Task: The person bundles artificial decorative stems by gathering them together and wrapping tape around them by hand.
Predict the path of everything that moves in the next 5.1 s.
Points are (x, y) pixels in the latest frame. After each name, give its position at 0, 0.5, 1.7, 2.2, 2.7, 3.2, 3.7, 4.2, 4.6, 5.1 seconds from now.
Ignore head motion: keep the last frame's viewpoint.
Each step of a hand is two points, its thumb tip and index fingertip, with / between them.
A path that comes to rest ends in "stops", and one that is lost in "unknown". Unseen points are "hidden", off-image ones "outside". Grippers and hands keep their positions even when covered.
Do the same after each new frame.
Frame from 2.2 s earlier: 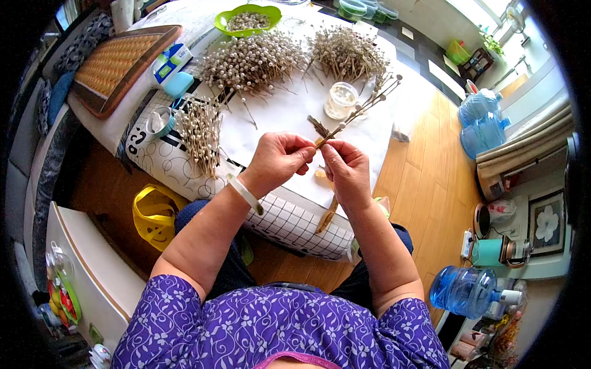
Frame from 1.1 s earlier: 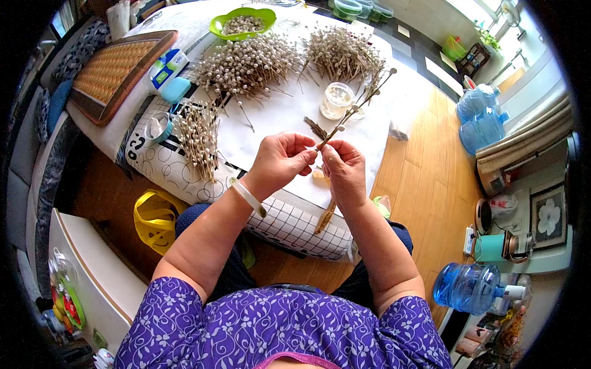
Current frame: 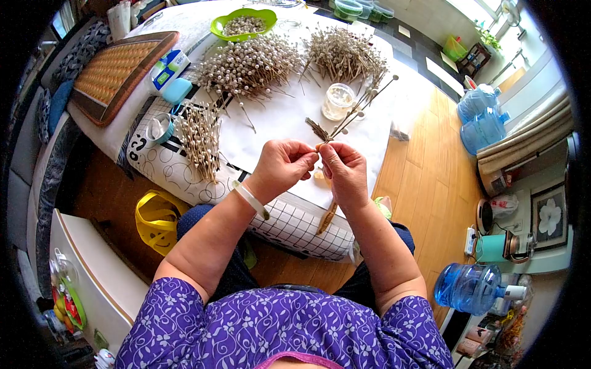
bundle of white-budded stems: (354, 113) (346, 114) (341, 116) (344, 115) (342, 118) (344, 115) (345, 116) (350, 115) (324, 120) (316, 123)
long strip of brown tape: (329, 214) (331, 210) (335, 205) (333, 207) (336, 202) (336, 200) (336, 200) (336, 200) (331, 206) (330, 209)
right hand: (325, 147)/(320, 150) (326, 150)/(321, 153) (326, 152)/(322, 156) (325, 150)/(324, 152) (327, 152)/(325, 155) (327, 151)/(322, 155) (327, 152)/(323, 156) (325, 152)/(323, 155) (322, 158)/(321, 158) (310, 168)/(316, 171)

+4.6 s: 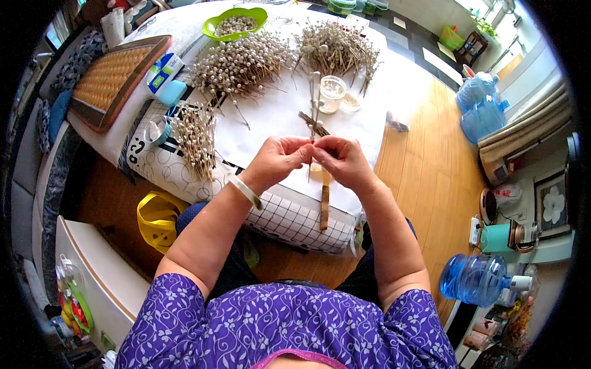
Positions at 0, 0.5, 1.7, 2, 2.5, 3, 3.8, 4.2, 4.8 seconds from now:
bundle of white-budded stems: (314, 113) (305, 115) (302, 110) (301, 108) (303, 112) (308, 107) (337, 108) (318, 109) (296, 98)
long strip of brown tape: (325, 198) (324, 201) (321, 200) (323, 199) (321, 199) (323, 197) (324, 200) (321, 196) (305, 169)
left hand: (311, 149)/(316, 150) (310, 152)/(307, 154) (309, 148)/(308, 151) (310, 147)/(313, 148) (308, 148)/(309, 150) (301, 144)/(304, 144) (310, 159)/(314, 165) (301, 156)/(303, 160) (283, 140)/(286, 144)
right hand: (314, 151)/(312, 150) (302, 161)/(308, 164) (303, 164)/(303, 164) (305, 162)/(309, 168) (305, 164)/(304, 167) (307, 161)/(307, 166) (318, 145)/(314, 154) (317, 150)/(307, 147) (310, 174)/(309, 182)

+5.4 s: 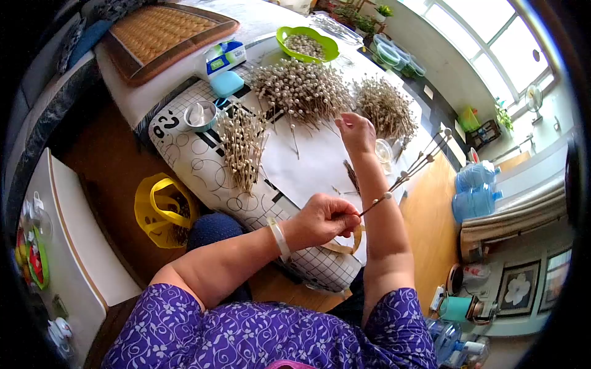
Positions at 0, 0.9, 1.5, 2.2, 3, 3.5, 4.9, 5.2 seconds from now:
bundle of white-budded stems: (404, 177) (407, 211) (405, 202) (413, 218) (412, 214) (414, 262) (410, 295) (413, 294)
long strip of brown tape: (345, 247) hidden hidden hidden hidden (297, 240) hidden hidden
thin stem with white buds: hidden hidden (263, 150) (263, 157) (269, 158) (318, 177) stops
left hand: (357, 221)/(359, 223) (355, 244)/(354, 245) (350, 242)/(351, 238) (357, 252)/(356, 252) (358, 250)/(356, 252) (359, 278)/(359, 278) (354, 300)/(350, 300) (355, 298)/(352, 297)
right hand: (339, 120)/(344, 117) (294, 180)/(302, 180) (270, 162)/(277, 162) (262, 191)/(268, 196) (260, 185)/(264, 195) (323, 198)/(324, 206) (328, 201)/(336, 209) (330, 195)/(336, 200)

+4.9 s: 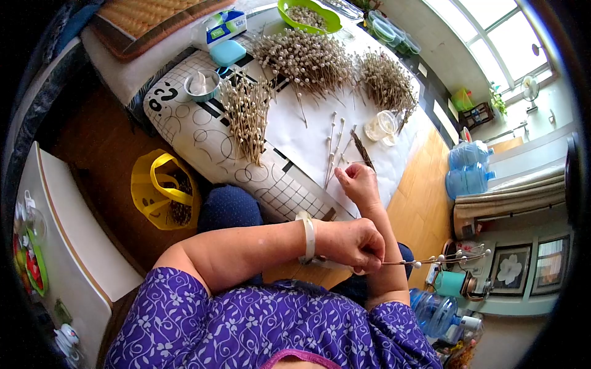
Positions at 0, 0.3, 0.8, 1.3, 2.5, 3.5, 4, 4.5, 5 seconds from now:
bundle of white-budded stems: (429, 261) (432, 260) (432, 259) (432, 258) (428, 232) (427, 196) (419, 178) (399, 160) (401, 156)
long strip of brown tape: hidden hidden hidden hidden (362, 259) (363, 222) (361, 221) (353, 217) (351, 214)
thin stem with white buds: (337, 146) (337, 146) (337, 146) (338, 137) (374, 149) (461, 181) (468, 187) (459, 189) (451, 181)
thin stem with white buds: (331, 146) (331, 146) (331, 146) (329, 142) (355, 144) (418, 161) (427, 167) (418, 170) (413, 164)
left hand: (377, 268)/(372, 269) (378, 266)/(373, 266) (377, 266)/(375, 265) (376, 266)/(374, 265) (373, 245)/(373, 242) (385, 213)/(384, 213) (384, 203)/(383, 206) (374, 184)/(371, 187) (374, 183)/(371, 187)
right hand: (339, 170)/(346, 178) (340, 164)/(345, 169) (336, 158)/(340, 162) (331, 159)/(338, 164) (349, 169)/(349, 173) (389, 194)/(385, 193) (392, 190)/(389, 192) (391, 187)/(386, 187) (380, 181)/(377, 182)

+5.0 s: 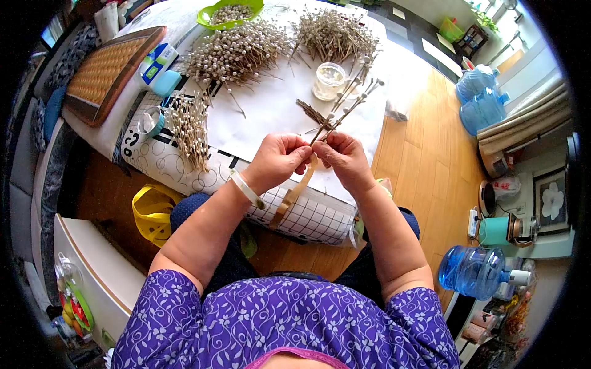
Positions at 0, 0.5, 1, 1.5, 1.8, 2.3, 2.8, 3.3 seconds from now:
bundle of white-budded stems: (336, 106) (342, 108) (344, 107) (328, 103) (306, 101) (289, 89) (285, 79) (277, 76)
long strip of brown tape: (295, 192) (297, 192) (299, 191) (299, 189) (287, 187) (272, 176) (264, 178) (261, 173)
thin stem with white buds: (351, 110) (356, 114) (355, 113) (337, 102) (313, 96) (294, 83) (290, 72) (281, 71)
thin stem with white buds: (349, 109) (354, 113) (353, 113) (335, 102) (311, 96) (292, 84) (288, 73) (280, 72)
left hand: (312, 149)/(313, 155) (314, 152)/(315, 157) (313, 152)/(315, 155) (302, 147)/(305, 143) (283, 144)/(286, 139) (272, 133)/(276, 128) (271, 125)/(276, 122) (265, 121)/(272, 118)
right hand: (318, 145)/(317, 147) (341, 127)/(336, 133) (338, 126)/(333, 133) (354, 118)/(346, 120) (333, 129)/(334, 125) (347, 101)/(348, 99) (352, 69)/(342, 68) (333, 76)/(335, 77)

